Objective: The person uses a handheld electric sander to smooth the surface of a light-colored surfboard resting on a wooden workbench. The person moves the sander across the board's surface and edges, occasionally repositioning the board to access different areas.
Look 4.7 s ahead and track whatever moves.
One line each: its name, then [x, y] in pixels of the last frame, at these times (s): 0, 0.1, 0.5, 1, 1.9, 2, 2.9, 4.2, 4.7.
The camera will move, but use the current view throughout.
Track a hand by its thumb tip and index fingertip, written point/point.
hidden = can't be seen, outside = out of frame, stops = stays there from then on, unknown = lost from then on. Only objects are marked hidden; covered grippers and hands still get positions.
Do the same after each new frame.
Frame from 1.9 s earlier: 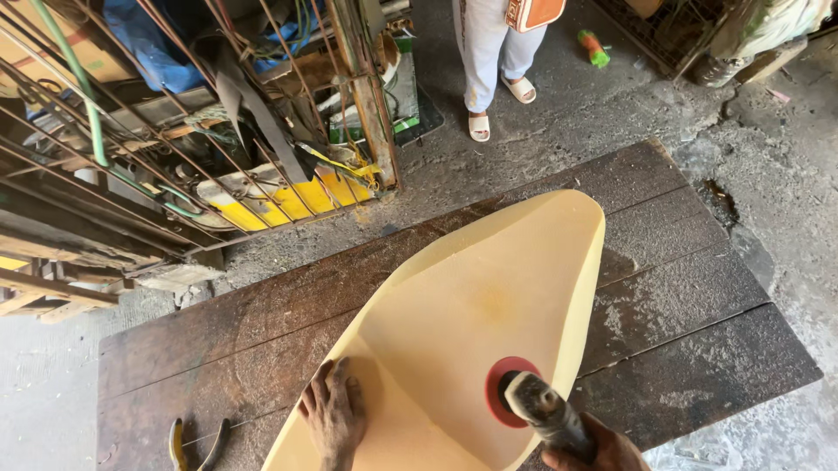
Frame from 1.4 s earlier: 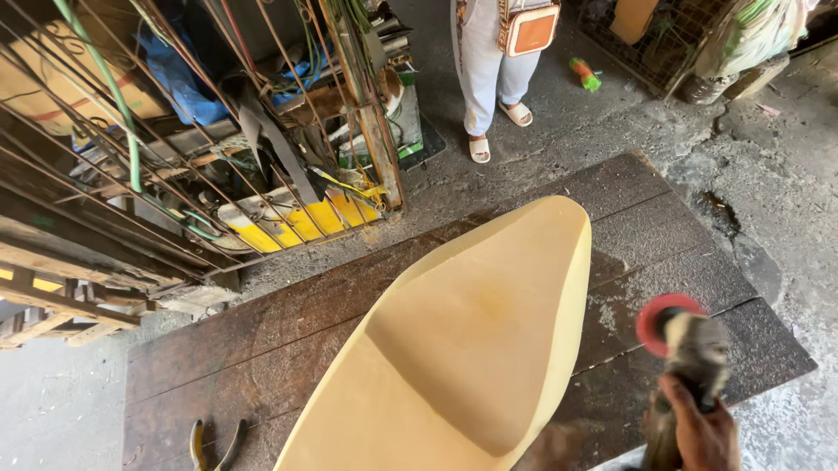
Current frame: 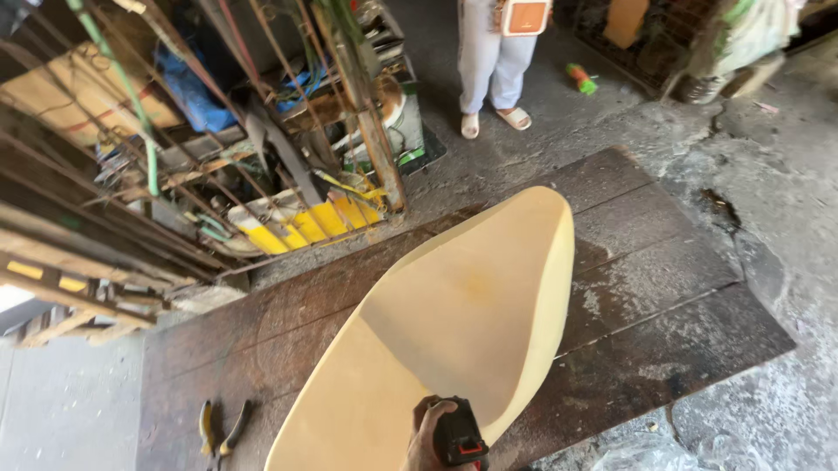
cream foam board: [432, 340] [432, 340] [432, 340] [432, 340] [432, 340] [432, 340] [448, 337] [493, 337] [489, 331]
handheld sander with red disc: hidden hidden hidden [666, 334] [618, 352] [614, 364] [588, 390] [507, 410] [514, 397]
black and red battery pack: [458, 434] [463, 443] [448, 434] [542, 452] [483, 420] [476, 409] outside outside outside
left hand: [475, 451]/[459, 401] [474, 453]/[460, 410] outside/[440, 399] outside/[520, 392] [501, 428]/[463, 374] [488, 418]/[461, 368] [371, 314]/[366, 321] [394, 397]/[374, 374] [393, 398]/[373, 374]

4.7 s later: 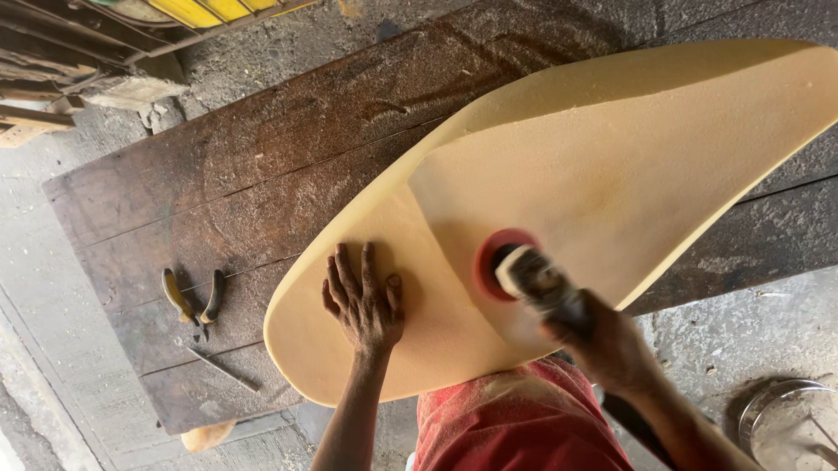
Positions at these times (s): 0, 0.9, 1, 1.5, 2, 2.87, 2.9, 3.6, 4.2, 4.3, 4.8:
cream foam board: [530, 212] [531, 202] [532, 201] [526, 204] [526, 199] [529, 201] [528, 201] [522, 208] [536, 207] [533, 206] [407, 196]
handheld sander with red disc: [543, 288] [603, 250] [548, 266] [529, 265] [590, 242] [615, 221] [630, 215] [567, 304] [551, 306] [580, 286] [724, 311]
black and red battery pack: [635, 425] [659, 401] [630, 405] [616, 393] [646, 388] [682, 375] [686, 371] [716, 425] [735, 418] [760, 424] [706, 439]
left hand: [391, 276]/[364, 247] [389, 275]/[362, 248] [389, 275]/[362, 247] [386, 275]/[361, 248] [388, 276]/[361, 249] [387, 279]/[361, 251] [388, 279]/[362, 251] [440, 184]/[414, 142] [474, 147]/[454, 126] [473, 146]/[456, 128] [303, 146]/[290, 152]
right hand: [551, 321]/[570, 313] [588, 291]/[614, 290] [552, 298]/[573, 295] [526, 296]/[547, 288] [583, 279]/[603, 277] [611, 258]/[635, 261] [619, 253]/[643, 257] [561, 343]/[585, 312] [550, 342]/[576, 316] [580, 328]/[605, 309] [697, 350]/[712, 342]

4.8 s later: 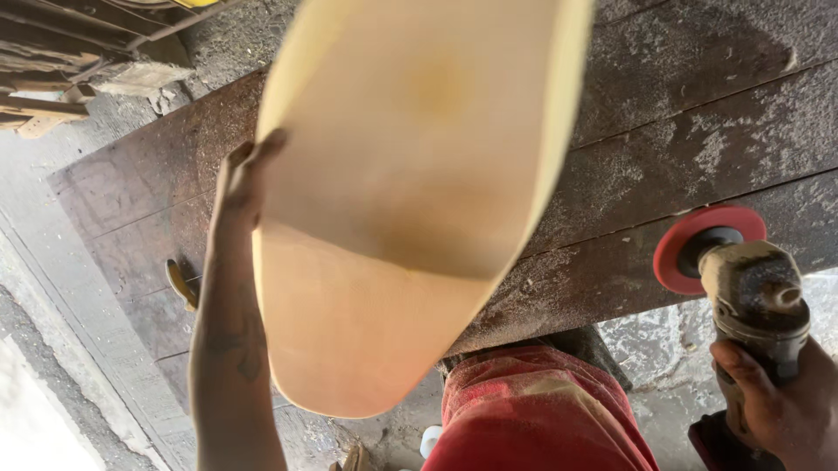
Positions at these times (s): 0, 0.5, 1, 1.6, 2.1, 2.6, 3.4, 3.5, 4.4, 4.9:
cream foam board: [403, 183] [406, 177] [583, 182] [590, 226] [602, 236] [600, 238] [594, 230] [593, 229] [595, 229] [588, 230]
handheld sander with red disc: [753, 307] [814, 316] [814, 363] [608, 370] [546, 373] [569, 346] [541, 328] [564, 318] [585, 291] [524, 304]
black and red battery pack: [723, 445] [763, 432] [762, 470] outside outside outside outside outside [732, 460] [702, 430]
left hand: [287, 135]/[279, 139] [344, 269]/[355, 258] [607, 324]/[609, 326] [429, 206]/[390, 177] [506, 168]/[501, 124] [505, 170]/[498, 123] [511, 101]/[510, 115] [511, 105]/[516, 107] [504, 110]/[512, 106] [505, 110]/[509, 113]
right hand: [718, 350]/[737, 340] [759, 368]/[775, 347] [770, 419]/[791, 383] [608, 418]/[635, 387] [544, 415]/[569, 379] [564, 387]/[593, 362] [536, 368]/[566, 340] [554, 360]/[585, 335] [566, 336]/[603, 310] [517, 343]/[549, 314]

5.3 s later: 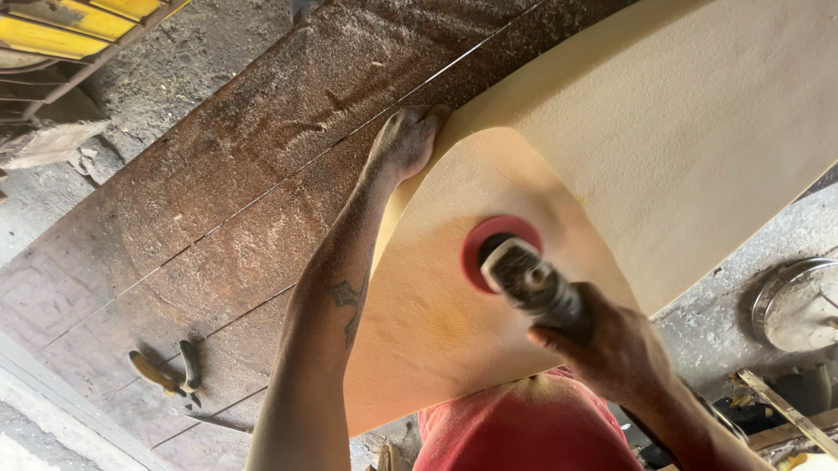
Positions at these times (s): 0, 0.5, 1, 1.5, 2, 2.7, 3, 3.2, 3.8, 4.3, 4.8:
handheld sander with red disc: [534, 285] [511, 285] [551, 259] [470, 305] [542, 244] [516, 252] [510, 262] [469, 285] [518, 241] [480, 249] [462, 268]
black and red battery pack: [714, 425] [699, 394] [733, 386] [666, 390] [719, 390] [703, 375] [706, 376] [665, 373] [711, 365] [675, 352] [663, 352]
left hand: [446, 118]/[451, 118] [443, 117]/[449, 123] [440, 118]/[449, 119] [437, 109]/[448, 118] [441, 106]/[446, 127] [442, 107]/[447, 135] [442, 107]/[450, 136] stops
right hand: [529, 337]/[561, 299] [508, 334]/[539, 295] [542, 310]/[576, 275] [476, 349]/[498, 305] [534, 297]/[569, 264] [510, 299]/[543, 267] [509, 310]/[539, 273] [473, 329]/[496, 289] [510, 292]/[543, 256] [478, 298]/[506, 258] [469, 312]/[492, 269]

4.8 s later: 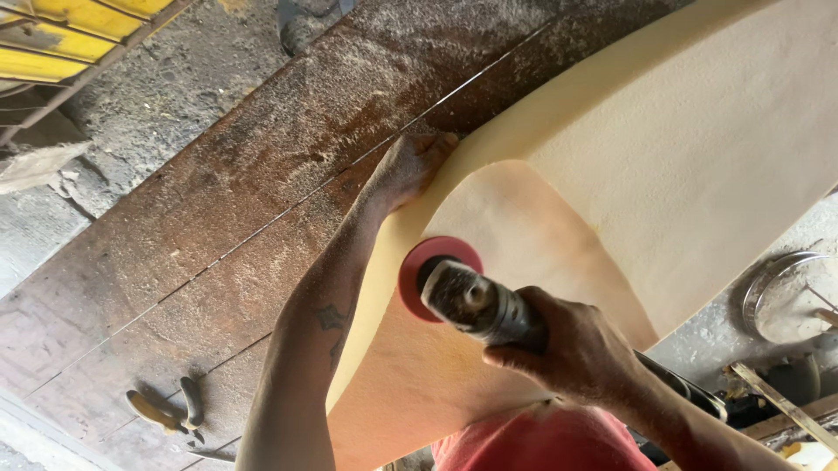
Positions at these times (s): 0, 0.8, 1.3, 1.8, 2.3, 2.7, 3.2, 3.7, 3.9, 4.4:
cream foam board: [560, 233] [568, 235] [552, 252] stops
handheld sander with red disc: [478, 306] [574, 276] [731, 359] [755, 274] [784, 296] [816, 357] [755, 419] outside outside outside
black and red battery pack: [691, 395] [689, 442] outside hidden hidden hidden hidden hidden outside hidden
left hand: [452, 136]/[458, 159] [459, 137]/[454, 160] [528, 374]/[532, 332] [425, 391]/[373, 384] [419, 449]/[387, 455] [462, 433]/[447, 420] outside [492, 457]/[492, 442] [506, 469]/[510, 452] [497, 448]/[498, 432]
right hand: [488, 353]/[507, 305] [570, 333]/[601, 295] [705, 407]/[719, 391] [741, 319]/[748, 295] [770, 331]/[780, 306] [784, 386]/[793, 364] [706, 435]/[718, 420] outside outside outside

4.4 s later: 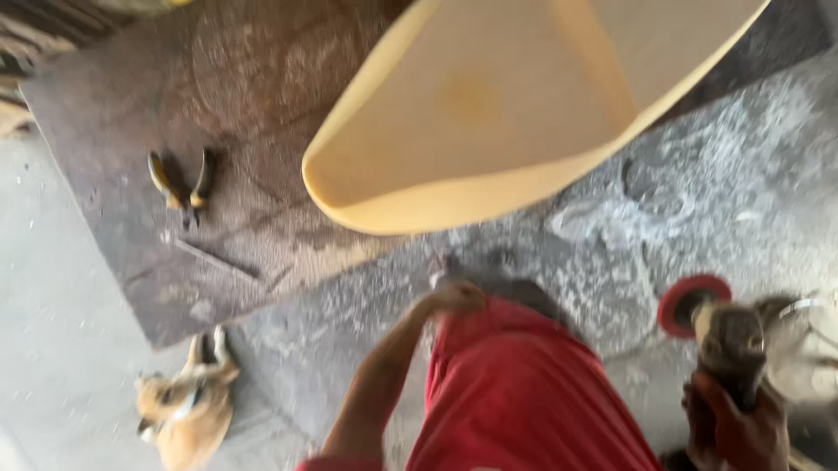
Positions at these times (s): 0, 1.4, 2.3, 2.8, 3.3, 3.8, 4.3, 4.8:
cream foam board: [543, 72] [543, 72] [553, 60] [558, 57] [560, 53] [520, 42] [502, 39] [499, 38]
handheld sander with red disc: [727, 343] [694, 300] [715, 231] [752, 229] [728, 277] [713, 264] [565, 217] [445, 226]
black and red battery pack: hidden hidden hidden hidden [678, 341] [636, 370] [614, 345] [570, 317]
left hand: [482, 314]/[485, 309] [429, 264]/[428, 261] [395, 184]/[395, 113] [396, 179]/[374, 106] [349, 182]/[318, 158] [288, 131]/[251, 139] [335, 223]/[318, 212] [306, 212]/[313, 197]
right hand: [703, 379]/[706, 373] [672, 334]/[682, 332] [695, 273]/[703, 267] [722, 260]/[728, 253] [670, 300]/[679, 292] [673, 299]/[681, 295] [560, 256]/[580, 253] [444, 262]/[473, 241]

